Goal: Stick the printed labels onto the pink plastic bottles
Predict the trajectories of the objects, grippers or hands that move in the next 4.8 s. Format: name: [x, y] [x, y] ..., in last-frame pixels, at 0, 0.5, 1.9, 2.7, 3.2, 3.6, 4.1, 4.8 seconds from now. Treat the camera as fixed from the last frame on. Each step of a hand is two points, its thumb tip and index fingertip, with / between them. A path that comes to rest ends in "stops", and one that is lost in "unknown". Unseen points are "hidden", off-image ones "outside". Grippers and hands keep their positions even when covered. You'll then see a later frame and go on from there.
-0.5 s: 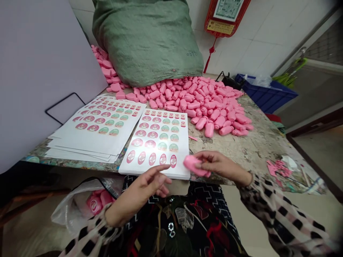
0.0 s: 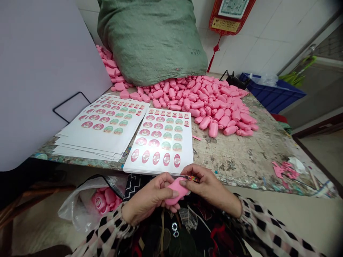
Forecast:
pink plastic bottle: [176, 191] [165, 163] [168, 163] [167, 164] [167, 163] [167, 163] [168, 161] [154, 162]
small metal picking tool: [189, 178] [188, 156] [184, 166] [183, 157] [183, 159] [183, 159] [184, 160] hidden
left hand: [179, 194]/[178, 187] [171, 166]/[170, 162] [172, 169]/[173, 156] [172, 170]/[173, 155] [172, 170]/[173, 155] [172, 170]/[173, 154] [170, 170]/[176, 152] [155, 148]/[166, 147]
right hand: [182, 185]/[181, 179] [187, 156]/[186, 156] [184, 166]/[184, 169] [184, 157]/[184, 159] [185, 158]/[185, 160] [182, 159]/[184, 161] [181, 159]/[184, 162] [186, 158]/[189, 160]

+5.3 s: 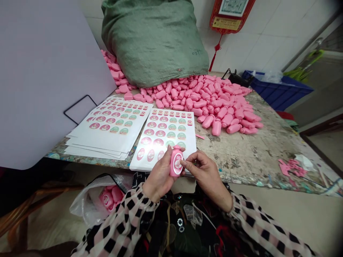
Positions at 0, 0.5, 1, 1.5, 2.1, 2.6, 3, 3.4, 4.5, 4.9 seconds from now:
pink plastic bottle: [176, 162] [177, 163] [177, 163] [183, 171] [105, 200] [104, 197] stops
pink plastic bottle: [217, 127] [217, 127] [217, 127] [217, 127] [217, 125] [211, 133] [170, 169] [157, 168] [165, 167] [166, 167]
oval pink label: [178, 163] [178, 164] [179, 165] [183, 173] [104, 200] [104, 198] stops
small metal picking tool: hidden hidden hidden [193, 160] hidden hidden hidden [183, 155] [177, 153] [177, 156]
left hand: [171, 146]/[182, 149] [171, 146]/[184, 149] [184, 159]/[181, 152] [184, 159]/[189, 163] [120, 193]/[116, 191] unknown
right hand: [184, 161]/[187, 165] [185, 162]/[187, 164] [187, 164]/[188, 166] [187, 159]/[188, 159] [214, 127]/[222, 124] [208, 133]/[213, 128] [173, 171]/[173, 161] [184, 156]/[181, 156] [178, 152]/[179, 153] [179, 156]/[178, 156]

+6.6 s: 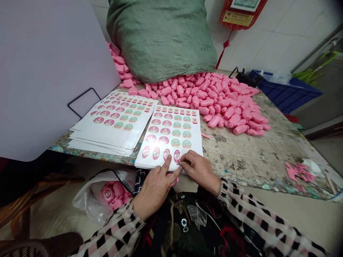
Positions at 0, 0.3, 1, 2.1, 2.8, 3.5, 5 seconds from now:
pink plastic bottle: [174, 180] [174, 180] [174, 177] [173, 177] [173, 176] [174, 178] [178, 164]
oval pink label: [177, 156] [177, 156] [177, 156] [177, 156] [177, 156] [177, 156] [180, 165]
small metal picking tool: [182, 161] [183, 161] [184, 152] [184, 154] [184, 152] hidden hidden
left hand: [169, 181]/[182, 167] [171, 180]/[181, 167] [169, 180]/[181, 168] [169, 180]/[181, 167] [170, 180]/[181, 167] [167, 181]/[181, 165] [172, 145]/[186, 149]
right hand: [182, 162]/[181, 164] [185, 161]/[184, 163] [184, 152]/[184, 155] [185, 153]/[185, 156] [183, 152]/[184, 156] [179, 153]/[183, 155] [185, 162]/[190, 163]

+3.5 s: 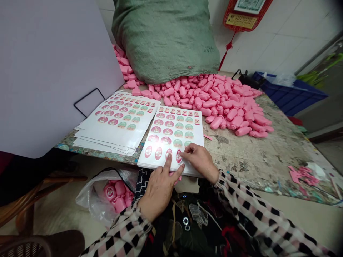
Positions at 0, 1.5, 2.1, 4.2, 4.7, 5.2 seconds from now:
pink plastic bottle: [176, 178] [181, 164] [181, 164] hidden hidden hidden
pink plastic bottle: hidden hidden hidden [237, 142] [237, 142] [226, 149]
oval pink label: [179, 156] [183, 164] [183, 166] hidden hidden hidden
left hand: [169, 180]/[183, 165] [175, 145]/[189, 149] [188, 155]/[189, 149] unknown
right hand: [181, 153]/[185, 155] [188, 162]/[193, 163] [189, 161]/[192, 164] unknown

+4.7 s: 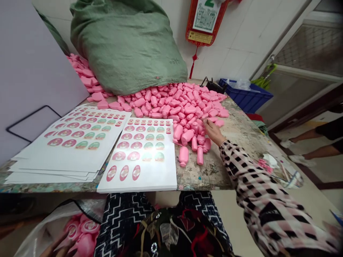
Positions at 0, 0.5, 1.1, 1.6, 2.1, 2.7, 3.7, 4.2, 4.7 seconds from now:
pink plastic bottle: [200, 155] [201, 154] [134, 202] [107, 201] [137, 197] [139, 201] stops
small metal picking tool: hidden hidden [147, 193] [144, 167] [142, 166] [143, 166] [143, 177] [143, 176] [141, 170]
right hand: [204, 121]/[200, 120] [200, 157]/[204, 152] [147, 197]/[144, 189] [145, 167]/[145, 168] [143, 166]/[146, 166] [144, 167]/[145, 166] [143, 176]/[143, 177] [143, 176]/[144, 177] [141, 171]/[143, 172]

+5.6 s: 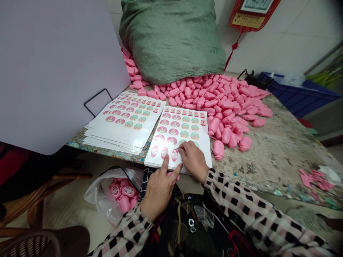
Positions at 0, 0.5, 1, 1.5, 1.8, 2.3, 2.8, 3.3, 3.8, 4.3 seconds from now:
pink plastic bottle: [174, 177] [175, 176] [174, 175] [169, 182] [166, 171] [176, 164] [177, 164] [177, 166] [180, 173] [123, 190]
oval pink label: [175, 155] [175, 155] [175, 155] [183, 150] [179, 157] [177, 164] [178, 164] [179, 165] [179, 172] hidden
small metal picking tool: [181, 153] [182, 153] hidden hidden hidden hidden hidden hidden [200, 156] hidden
left hand: [175, 177]/[182, 164] [173, 177]/[179, 161] [173, 177]/[183, 161] [171, 182]/[175, 165] [160, 156]/[173, 157] [171, 147]/[183, 149] [171, 147]/[185, 150] [185, 176]/[181, 155] [188, 171]/[185, 164] [128, 187]/[123, 182]

